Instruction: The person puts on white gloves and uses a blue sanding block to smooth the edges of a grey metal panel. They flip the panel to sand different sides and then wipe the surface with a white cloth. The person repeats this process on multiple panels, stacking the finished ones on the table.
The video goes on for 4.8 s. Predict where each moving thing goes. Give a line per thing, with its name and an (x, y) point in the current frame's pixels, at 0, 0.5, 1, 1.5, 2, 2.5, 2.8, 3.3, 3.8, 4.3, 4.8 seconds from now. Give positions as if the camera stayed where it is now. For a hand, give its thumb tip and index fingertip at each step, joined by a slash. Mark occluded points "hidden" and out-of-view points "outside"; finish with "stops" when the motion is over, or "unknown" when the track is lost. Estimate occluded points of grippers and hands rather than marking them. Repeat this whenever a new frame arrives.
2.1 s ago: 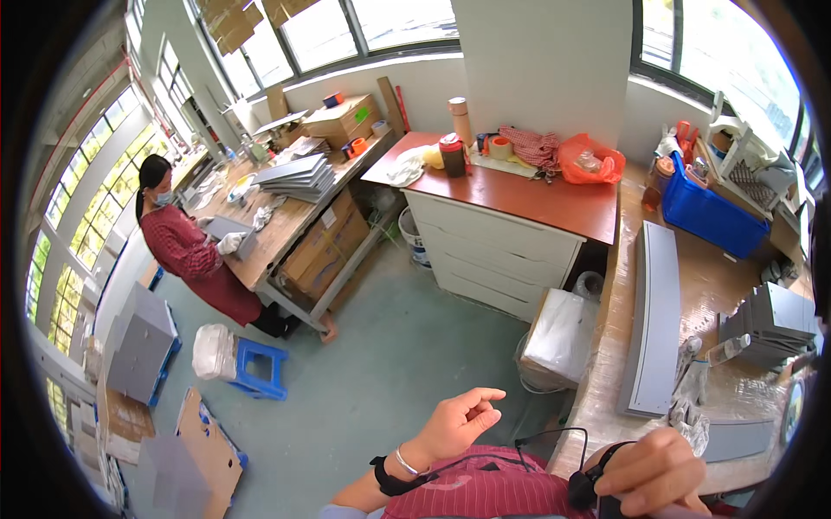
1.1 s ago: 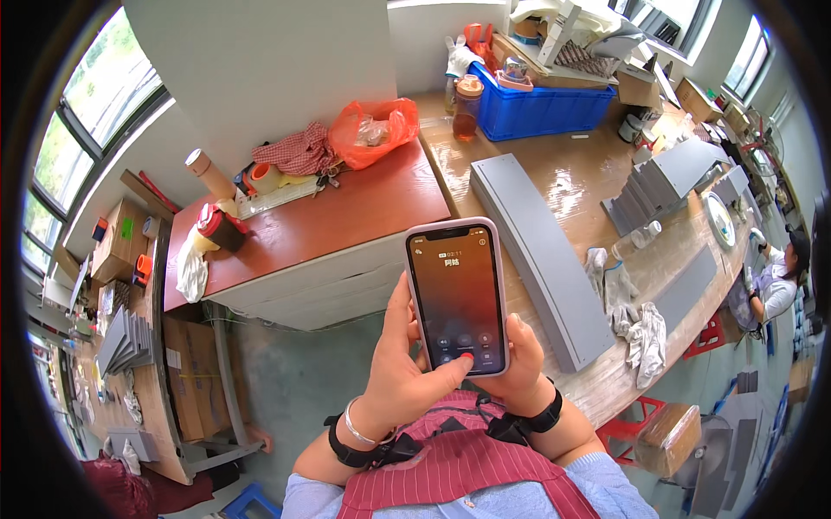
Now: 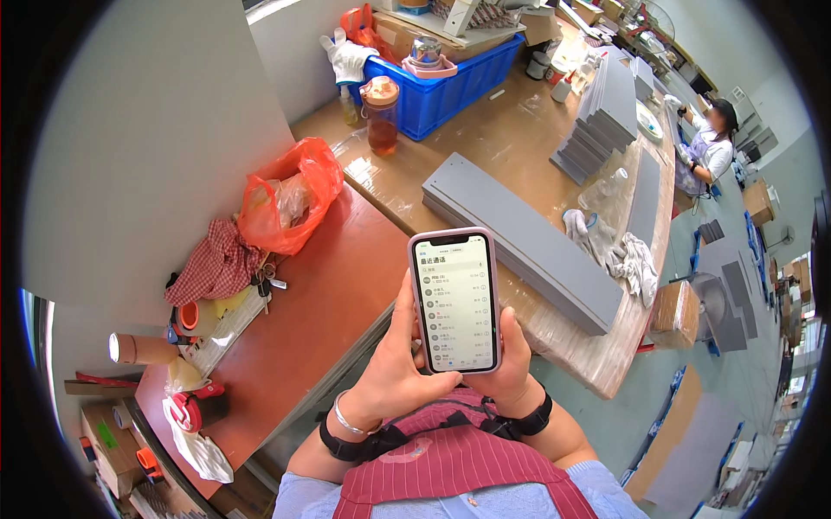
smartphone in pink case: (456, 301) (443, 297) (406, 290) (376, 290) (366, 280) (377, 276) stops
left hand: (456, 371)/(412, 266) (442, 366)/(402, 263) (373, 284)/(387, 265) (350, 288)/(359, 272) (346, 273)/(349, 262) (477, 311)/(471, 286) (623, 354)/(622, 330) (593, 215)/(577, 207) (628, 215)/(618, 214) (701, 299)/(696, 298) (710, 279)/(712, 274)
right hand: (514, 302)/(433, 293) (501, 301)/(422, 292) (441, 286)/(416, 269) (400, 284)/(392, 262) (465, 314)/(466, 294) (584, 393)/(583, 378) (641, 439)/(642, 431) (677, 412)/(675, 406) (696, 331)/(692, 325) (700, 300)/(699, 296) (706, 308)/(704, 308)

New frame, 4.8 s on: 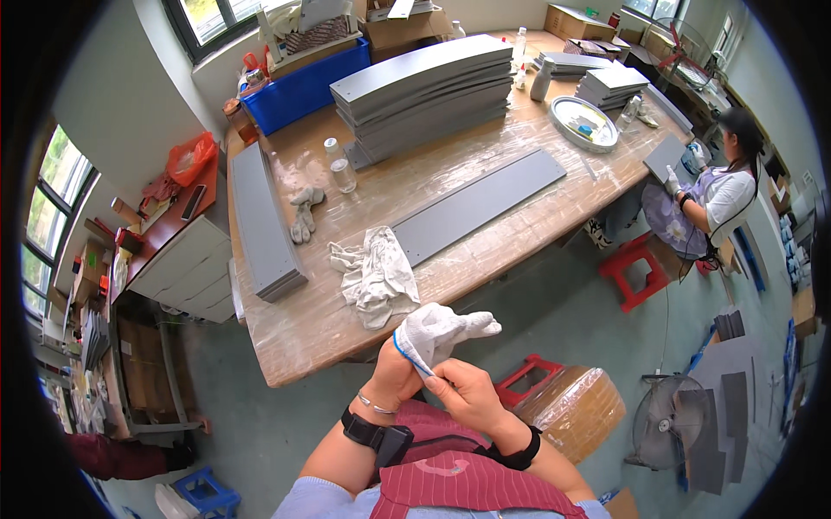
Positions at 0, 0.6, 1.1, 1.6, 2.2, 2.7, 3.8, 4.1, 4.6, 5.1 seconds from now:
white cloth: (377, 275) (377, 275) (377, 275) (377, 275) (377, 275) (377, 275) (377, 275) (377, 275) (345, 295) (478, 208)
long grey grooved panel: (480, 205) (480, 205) (480, 205) (480, 205) (480, 205) (480, 205) (480, 205) (480, 205) (480, 205) (484, 184)
left hand: (426, 318)/(449, 316) (385, 237)/(397, 223) (316, 202)/(311, 205) (354, 271)/(350, 259) (458, 276)/(454, 271) (483, 292)/(479, 294) (526, 291)/(526, 283) (499, 302)/(490, 304) (324, 289)/(321, 286) (407, 247)/(397, 229)
right hand: (428, 381)/(433, 381) (379, 317)/(388, 328) (395, 277)/(392, 284) (385, 251)/(390, 240) (484, 286)/(476, 282) (485, 352)/(489, 346) (509, 232)/(461, 248) (460, 250)/(457, 229) (349, 320)/(336, 300) (474, 212)/(477, 207)

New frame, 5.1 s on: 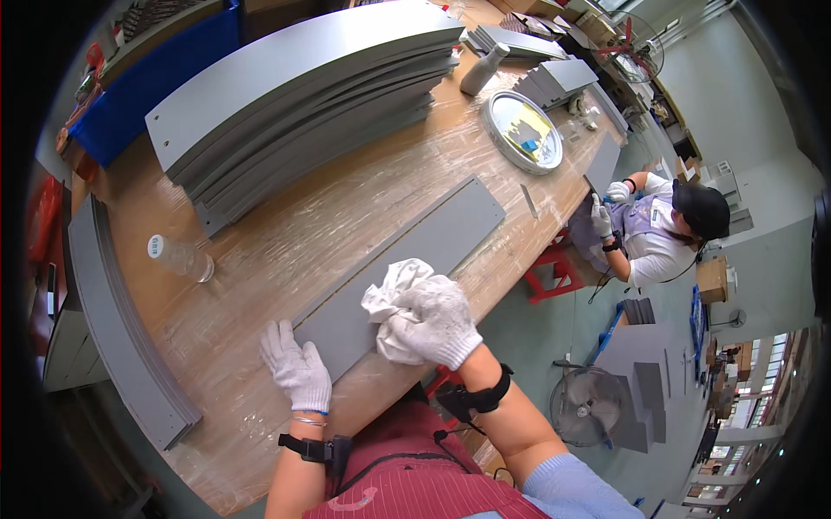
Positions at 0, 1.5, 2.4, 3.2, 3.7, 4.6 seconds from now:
white cloth: (396, 298) (295, 446) (493, 195) (470, 128) stops
long grey grooved panel: (403, 257) (351, 327) (394, 294) (369, 317) (370, 339) (373, 331)
blue sanding block: (530, 145) (530, 145) (530, 145) (534, 150) (532, 136) (549, 133)
left hand: (303, 347)/(285, 324) (310, 411)/(274, 400) (277, 417)/(249, 403) (259, 406)/(232, 425) (258, 424)/(241, 439) (262, 417)/(238, 436)
right hand: (395, 322)/(396, 306) (310, 437)/(304, 431) (486, 202)/(488, 183) (522, 156)/(533, 149) (528, 142)/(533, 134) (555, 136)/(549, 135)

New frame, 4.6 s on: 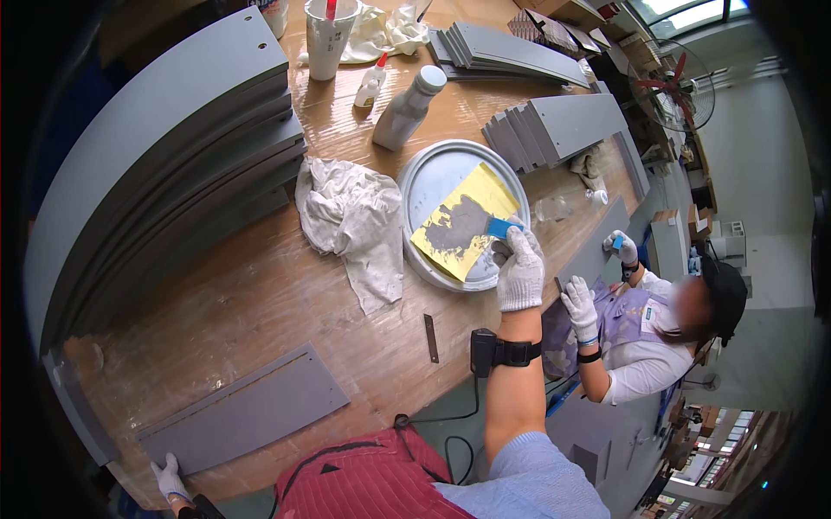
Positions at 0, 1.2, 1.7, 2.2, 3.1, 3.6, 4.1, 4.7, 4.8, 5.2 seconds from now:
long grey grooved panel: (247, 413) (215, 430) (197, 417) (129, 468) (124, 453) (149, 496) (125, 478) outside outside (154, 513)
blue sanding block: (500, 228) (335, 361) (358, 332) hidden hidden hidden hidden hidden hidden hidden
left hand: (165, 451)/(152, 455) (175, 451)/(154, 446) (144, 508)/(118, 467) unknown
right hand: (513, 231)/(509, 220) (354, 352)/(347, 337) (386, 322)/(381, 309) unknown

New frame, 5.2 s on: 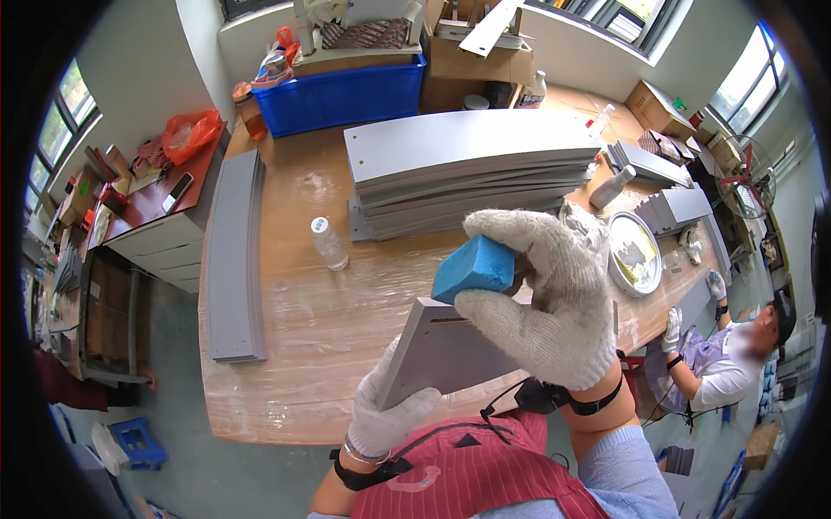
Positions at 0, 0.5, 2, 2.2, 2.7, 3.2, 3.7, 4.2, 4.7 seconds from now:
long grey grooved panel: (454, 353) (432, 357) (411, 355) (427, 350) (384, 364) (394, 362) (391, 365) (397, 362) (419, 353)
blue sanding block: (474, 270) (457, 290) (513, 287) (576, 288) (558, 286) (583, 293) (545, 299) (545, 299) (552, 297)
left hand: (435, 400)/(410, 339) (423, 396)/(391, 340) (301, 401)/(284, 363) (282, 401)/(276, 366) (238, 388)/(244, 365) (227, 391)/(238, 371) (229, 398)/(236, 377) (242, 399)/(248, 378) (301, 410)/(277, 367)
right hand: (462, 306)/(469, 226) (443, 314)/(464, 252) (507, 297)/(522, 270) (564, 293)/(577, 281) (555, 291)/(565, 277) (575, 295)/(588, 286) (538, 307)/(553, 288) (539, 308)/(551, 289) (541, 310)/(558, 287)

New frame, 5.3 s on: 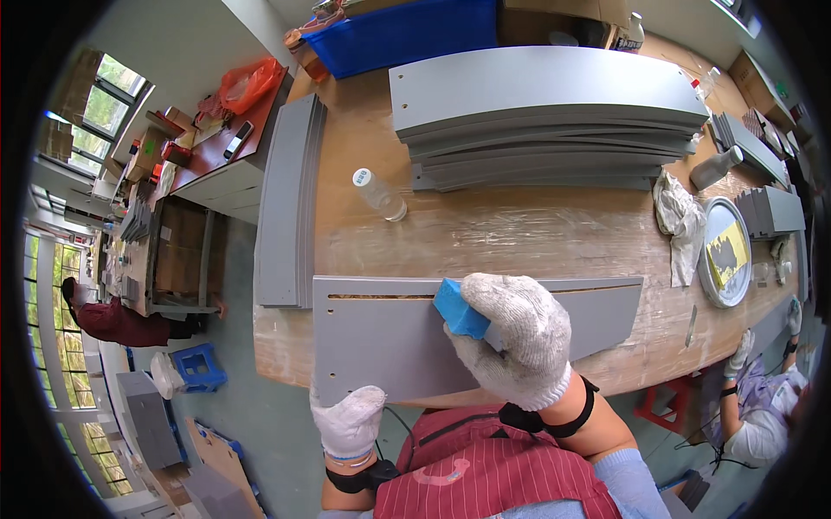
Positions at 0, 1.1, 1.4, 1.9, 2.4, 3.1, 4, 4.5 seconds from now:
long grey grooved panel: (435, 340) (426, 340) (464, 340) (476, 319) (559, 309) (534, 340) (525, 349) (526, 347)
blue sanding block: (461, 309) (440, 308) (535, 308) (659, 287) (667, 302) (701, 287) (698, 285) (701, 293)
left hand: (376, 395)/(342, 351) (381, 393)/(371, 382) (361, 391)/(344, 351) (308, 358)/(314, 325) (474, 337)/(484, 320) (478, 349)/(488, 337) (464, 348)/(485, 338) (466, 348)/(487, 337)
right hand: (459, 325)/(464, 292) (449, 328)/(441, 292) (507, 328)/(544, 288) (659, 284)/(661, 276) (680, 307)/(672, 286) (691, 301)/(709, 270) (694, 294)/(698, 265) (690, 311)/(712, 273)

